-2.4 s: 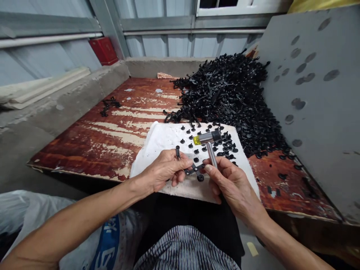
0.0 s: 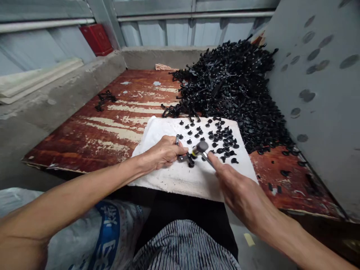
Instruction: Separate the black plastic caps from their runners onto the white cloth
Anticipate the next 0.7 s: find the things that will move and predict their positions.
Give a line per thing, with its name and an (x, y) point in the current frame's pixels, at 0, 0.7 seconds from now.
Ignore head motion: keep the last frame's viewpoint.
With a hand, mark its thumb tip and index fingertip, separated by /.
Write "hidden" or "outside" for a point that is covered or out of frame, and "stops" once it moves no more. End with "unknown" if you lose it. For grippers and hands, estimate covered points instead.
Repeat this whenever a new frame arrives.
small mallet with yellow and black tips: (207, 157) (241, 156)
black plastic runner with caps: (183, 156) (197, 177)
left hand: (188, 149)/(183, 150) (206, 165)/(196, 167)
right hand: (222, 178)/(211, 151) (242, 164)/(238, 146)

